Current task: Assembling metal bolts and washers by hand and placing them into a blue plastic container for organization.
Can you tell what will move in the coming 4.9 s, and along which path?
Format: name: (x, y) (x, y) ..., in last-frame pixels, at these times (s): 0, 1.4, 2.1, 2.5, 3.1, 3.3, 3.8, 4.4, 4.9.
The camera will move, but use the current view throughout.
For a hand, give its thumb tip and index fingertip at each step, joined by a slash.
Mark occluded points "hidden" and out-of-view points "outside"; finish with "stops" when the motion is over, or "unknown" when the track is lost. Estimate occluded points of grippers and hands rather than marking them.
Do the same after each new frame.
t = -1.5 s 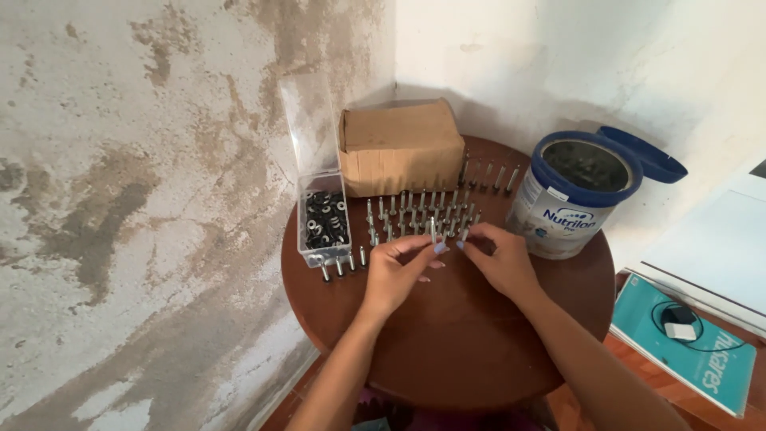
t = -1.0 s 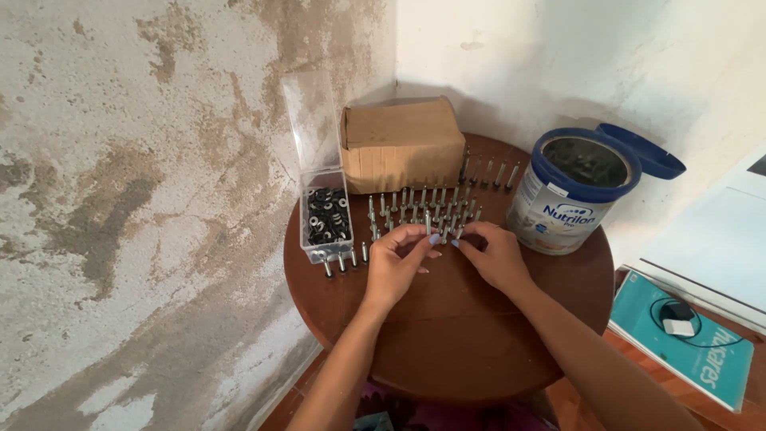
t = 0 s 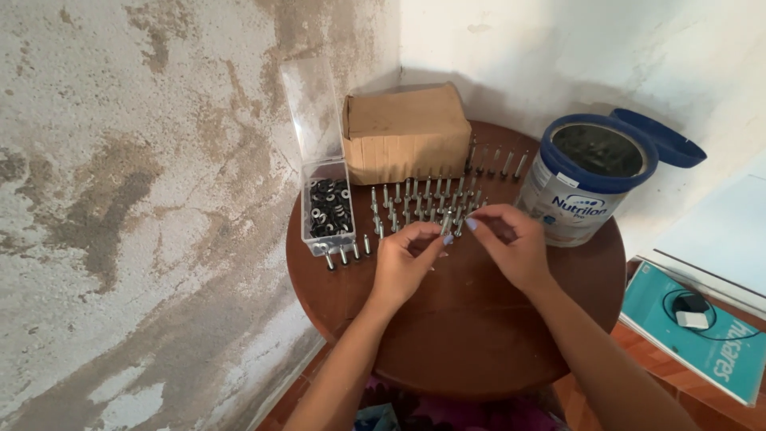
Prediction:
silver metal bolt: (446, 223) (471, 226) hidden hidden hidden hidden hidden hidden (488, 220)
silver metal bolt: hidden hidden hidden hidden hidden hidden hidden (571, 107) (500, 195)
left hand: (446, 240)/(445, 232) (445, 241)/(444, 231) (536, 139)/(538, 137) (612, 157)/(604, 144) (600, 164)/(599, 153) (588, 161)/(589, 155) (599, 153)/(600, 149) (562, 121)/(561, 110) (489, 210)/(488, 197)
right hand: (468, 223)/(470, 215) (475, 221)/(472, 215) (462, 239)/(477, 255) (461, 253)/(478, 269) (464, 244)/(484, 263) (464, 241)/(484, 261) (465, 237)/(488, 260) (477, 230)/(490, 249) (509, 192)/(503, 197)

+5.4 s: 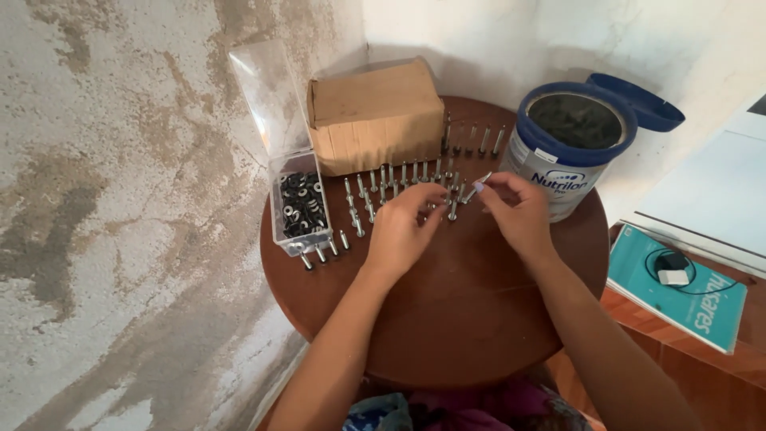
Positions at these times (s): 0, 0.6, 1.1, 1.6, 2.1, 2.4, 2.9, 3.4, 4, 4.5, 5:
silver metal bolt: (475, 189) (465, 207) (466, 207) (470, 200) stops
long bolt with washer: hidden hidden hidden hidden hidden hidden hidden hidden (587, 61) (391, 204) (398, 240)
left hand: (441, 207)/(444, 192) (431, 203)/(434, 188) (430, 204)/(434, 190) (429, 202)/(432, 189) (563, 117)/(566, 104) (573, 135)/(578, 131) (581, 142)/(581, 137) (579, 128)/(574, 130) (576, 63)/(597, 38) (401, 214)/(396, 199) (397, 246)/(384, 237)
right hand: (478, 187)/(480, 181) (470, 205)/(472, 197) (470, 204)/(470, 198) (476, 196)/(488, 208) (436, 253)/(458, 261) (442, 252)/(466, 262) (444, 244)/(467, 256) (444, 242)/(466, 255) (442, 241)/(470, 254) (452, 229)/(447, 216) (431, 251)/(418, 235)

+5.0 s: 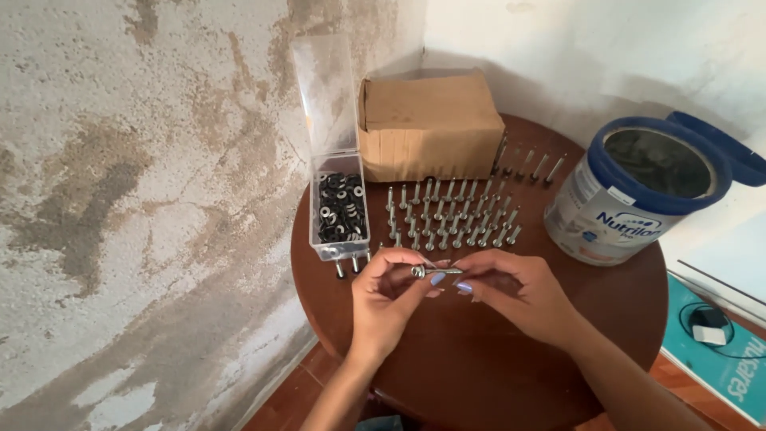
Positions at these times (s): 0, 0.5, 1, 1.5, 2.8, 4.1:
long bolt with washer: (436, 272) (437, 286) (489, 217) (545, 112) (511, 150) (511, 150)
left hand: (435, 278)/(423, 267) (434, 295)/(423, 284) (441, 314)/(437, 300) (444, 319)/(440, 306) stops
right hand: (469, 288)/(458, 269) (466, 287)/(457, 280) (510, 202)/(506, 207) (552, 97)/(556, 97) (525, 133)/(524, 137) (611, 194)/(606, 195)

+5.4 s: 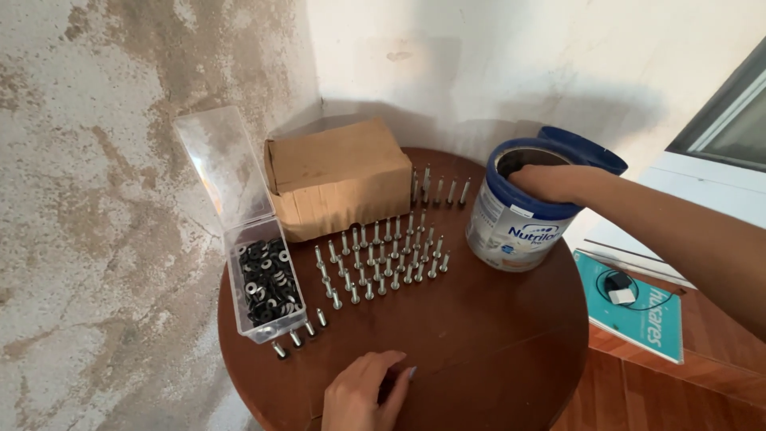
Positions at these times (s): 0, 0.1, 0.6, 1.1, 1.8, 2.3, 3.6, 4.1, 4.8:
long bolt with washer: hidden hidden hidden (520, 174) (453, 151) (438, 170) (439, 183) stops
right hand: (509, 181)/(505, 202) (508, 182)/(504, 205) (536, 180)/(541, 186) (546, 173)/(536, 176) (465, 142)/(459, 145) (442, 153)/(442, 158) (510, 150)/(510, 159) (522, 189)/(508, 184) (508, 192)/(501, 195)

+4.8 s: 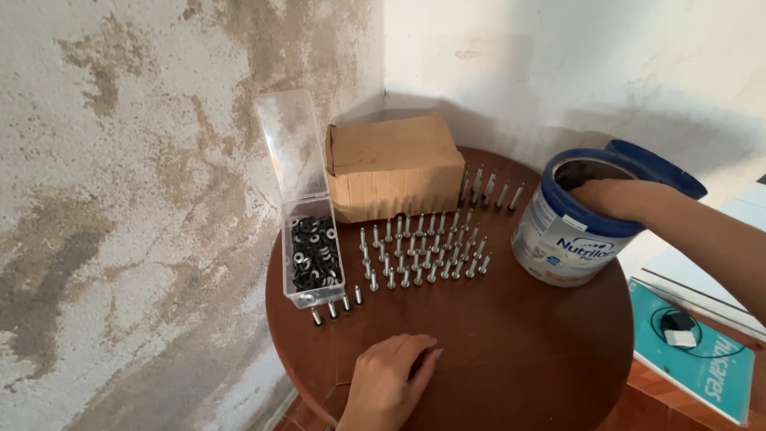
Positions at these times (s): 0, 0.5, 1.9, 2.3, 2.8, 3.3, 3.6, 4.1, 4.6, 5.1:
long bolt with washer: hidden hidden (572, 181) (510, 248) (508, 180) (512, 162) (507, 178) (502, 186) stops
left hand: (434, 352)/(433, 344) (432, 354)/(431, 346) (464, 335)/(465, 302) (503, 271)/(507, 244) (504, 286)/(495, 254) (519, 321)/(521, 309) (520, 325)/(520, 314) (521, 330)/(519, 317) (513, 319)/(510, 308) (519, 324)/(512, 307)
right hand: (562, 202)/(554, 205) (565, 208)/(555, 210) (611, 187)/(607, 172) (549, 242)/(538, 242) (542, 172)/(530, 162) (517, 150)/(520, 150) (511, 166)/(520, 164) (506, 174)/(512, 173) (515, 147)/(523, 140) (590, 213)/(575, 220)

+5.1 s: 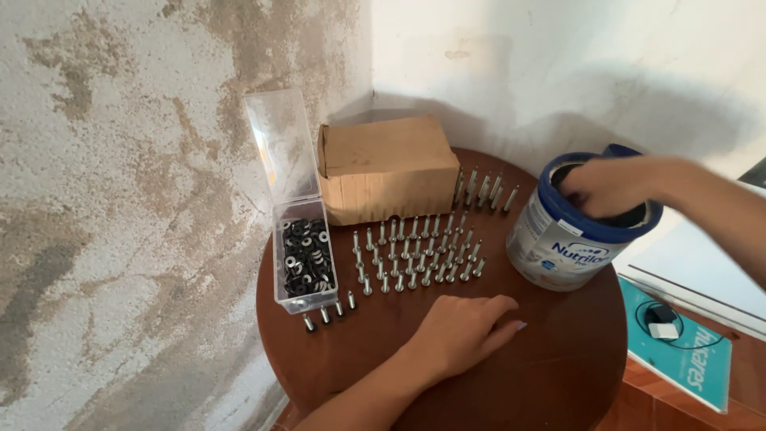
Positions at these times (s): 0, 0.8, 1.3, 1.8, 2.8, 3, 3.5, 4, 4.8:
silver metal bolt: hidden hidden (597, 182) (520, 291) (376, 301) (369, 301) stops
left hand: (517, 325)/(509, 307) (514, 326)/(509, 311) (515, 317)/(515, 295) (515, 308)/(517, 289) (526, 363)/(521, 343) (525, 363)/(514, 347) (523, 364)/(512, 351) (530, 366)/(517, 352) (524, 365)/(515, 348)
right hand: (583, 212)/(568, 219) (567, 209)/(555, 218) (621, 175)/(614, 176) (544, 291)/(530, 289) (377, 294)/(383, 296) (372, 292)/(376, 294) (372, 292)/(373, 293) (565, 133)/(580, 132) (570, 231)/(551, 231)

